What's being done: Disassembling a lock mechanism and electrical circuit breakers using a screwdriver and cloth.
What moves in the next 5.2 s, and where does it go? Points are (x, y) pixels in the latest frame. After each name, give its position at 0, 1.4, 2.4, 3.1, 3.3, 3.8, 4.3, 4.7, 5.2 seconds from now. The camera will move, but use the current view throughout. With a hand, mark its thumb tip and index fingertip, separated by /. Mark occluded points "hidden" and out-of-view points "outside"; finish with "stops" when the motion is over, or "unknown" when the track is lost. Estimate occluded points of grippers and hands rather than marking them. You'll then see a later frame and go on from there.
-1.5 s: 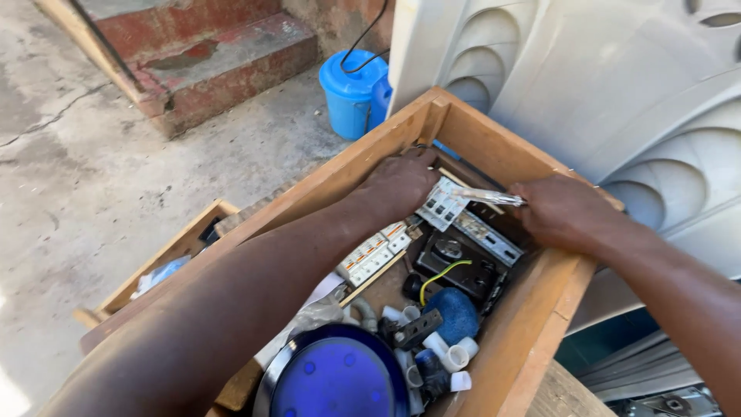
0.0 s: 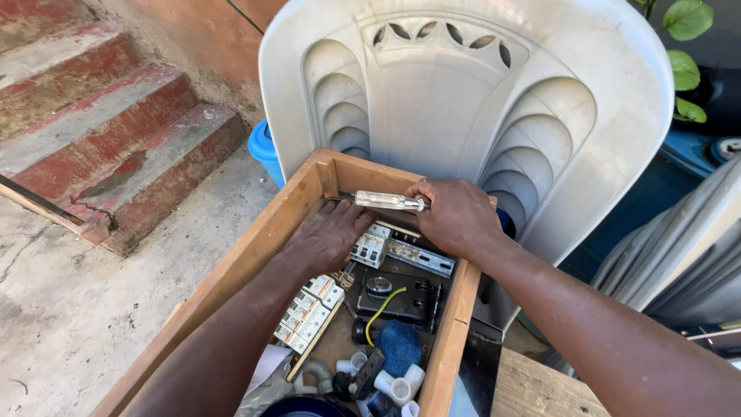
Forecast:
left hand: (343, 254)/(374, 215) (353, 233)/(369, 224) (362, 224)/(371, 216) (369, 225)/(373, 221) (365, 254)/(375, 228) (362, 249)/(366, 240) (356, 256)/(329, 242) (337, 329)/(327, 263) (326, 337)/(320, 264)

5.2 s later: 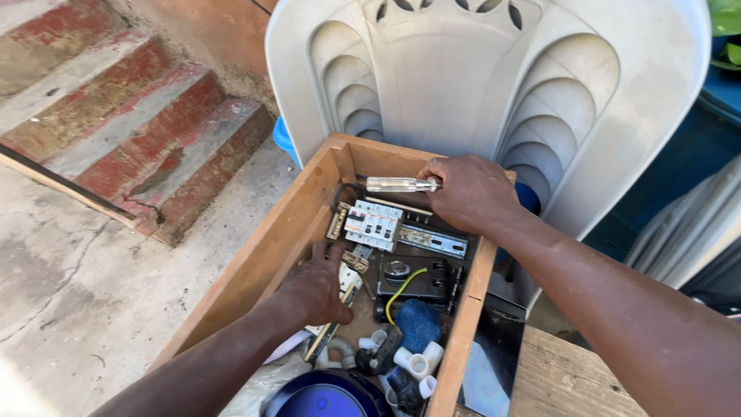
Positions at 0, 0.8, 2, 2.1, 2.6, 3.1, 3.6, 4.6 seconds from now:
short circuit breaker block: (373, 225) (384, 229) (388, 233) (386, 230) (379, 226) (380, 226) (387, 227) (386, 226)
left hand: (347, 315)/(340, 246) (380, 223)/(395, 211) (381, 233)/(404, 213) (379, 232)/(401, 212) (348, 238)/(341, 227) (340, 216)/(339, 202) (366, 213)/(341, 185) (376, 211)/(360, 188)

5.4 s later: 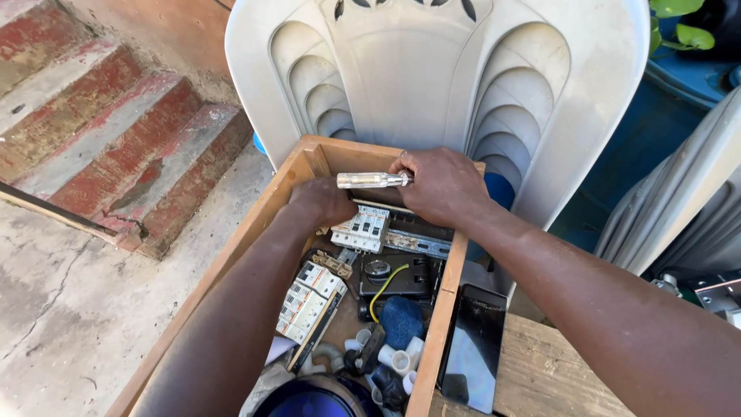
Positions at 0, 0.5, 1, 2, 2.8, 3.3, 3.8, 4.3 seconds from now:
short circuit breaker block: (361, 228) (361, 229) (361, 226) (344, 228) stops
black rim lock: (394, 276) (394, 276) (394, 276) (394, 276) (394, 276) (394, 276) (398, 281) (386, 310)
left hand: (353, 204)/(342, 197) (388, 214)/(333, 190) (385, 228)/(339, 203) (347, 194)/(332, 189) (331, 300)/(290, 298) (327, 295)/(283, 284) (400, 282)/(403, 247) (390, 306)/(405, 291)

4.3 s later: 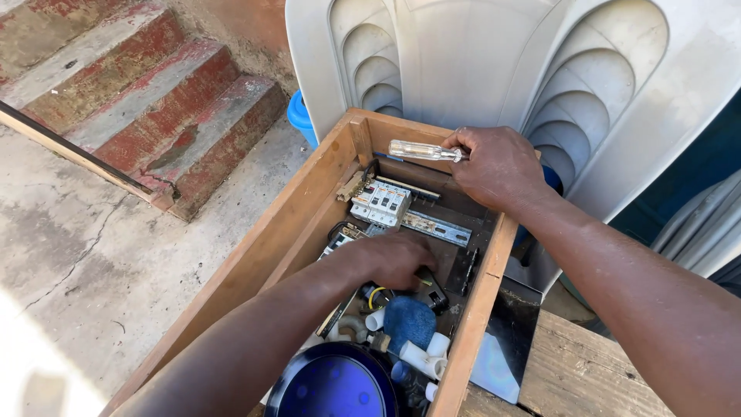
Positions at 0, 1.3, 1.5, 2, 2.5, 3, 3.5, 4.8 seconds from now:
clear-handled screwdriver: (438, 152) (436, 153) (436, 152) (432, 151) (436, 153) (429, 152) (400, 245) hidden
long row of circuit breakers on a rail: (338, 261) (336, 278) (337, 275) (336, 275) (337, 276) (324, 278) (316, 282) (325, 283)
left hand: (421, 285)/(437, 273) (370, 294)/(319, 253) (373, 291)/(320, 244) (364, 291)/(319, 247) (362, 252)/(322, 239) (357, 249)/(308, 241) (354, 254)/(305, 243) (360, 256)/(316, 239)
right hand: (452, 154)/(448, 148) (451, 155)/(447, 149) (451, 155)/(447, 148) (442, 155)/(444, 149) (451, 157)/(449, 150) (449, 153)/(441, 148) (413, 243)/(421, 242) (375, 253)/(386, 254)

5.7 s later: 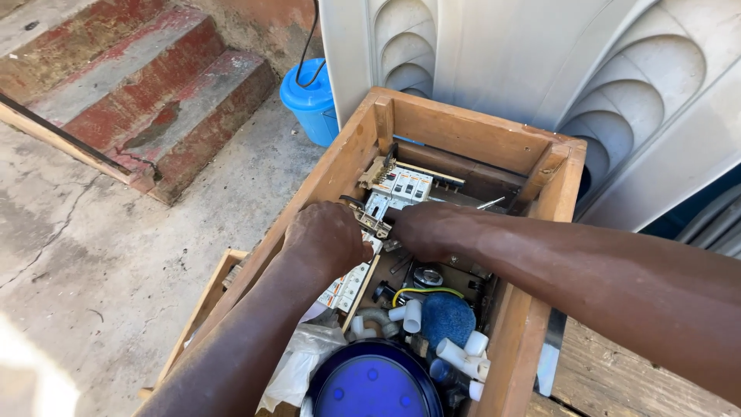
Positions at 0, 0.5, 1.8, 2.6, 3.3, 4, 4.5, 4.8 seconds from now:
clear-handled screwdriver: (446, 220) (439, 230) (452, 181) (463, 179) (415, 205) (401, 220) (483, 174) (470, 181)
long row of circuit breakers on a rail: (347, 273) (351, 270) (353, 273) (362, 264) (357, 267) (352, 274) (359, 264) (358, 268)
left hand: (384, 245)/(336, 230) (384, 241)/(341, 225) (389, 249)/(337, 247) (378, 319)/(326, 295) (272, 357)/(292, 351) (348, 322)/(322, 277) (375, 284)/(332, 246) (370, 279)/(331, 231)
right hand: (419, 241)/(411, 245) (420, 249)/(406, 249) (409, 186)/(416, 194) (418, 196)/(424, 193) (364, 245)/(374, 223) (372, 273)/(342, 230) (409, 210)/(420, 177) (424, 197)/(420, 198)

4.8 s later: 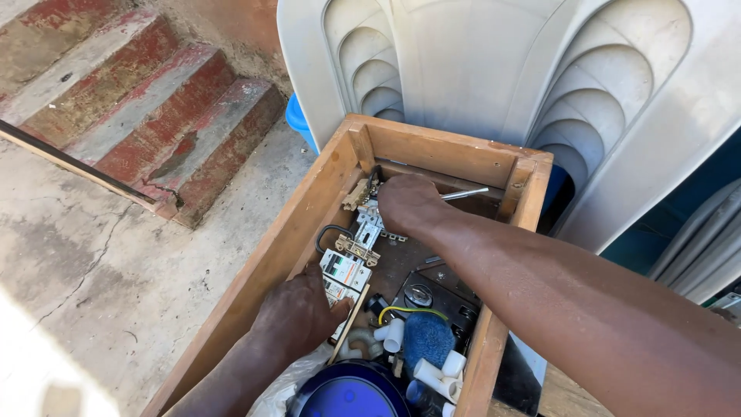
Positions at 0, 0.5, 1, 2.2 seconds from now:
clear-handled screwdriver: (446, 196) (445, 213) (459, 202) (394, 165)
left hand: (349, 299)/(312, 254) (350, 301)/(315, 287) (358, 297)/(308, 282) (349, 302)/(312, 288)
right hand: (401, 215)/(399, 215) (396, 228)/(396, 221) (389, 211)/(401, 211) (378, 180)/(402, 183)

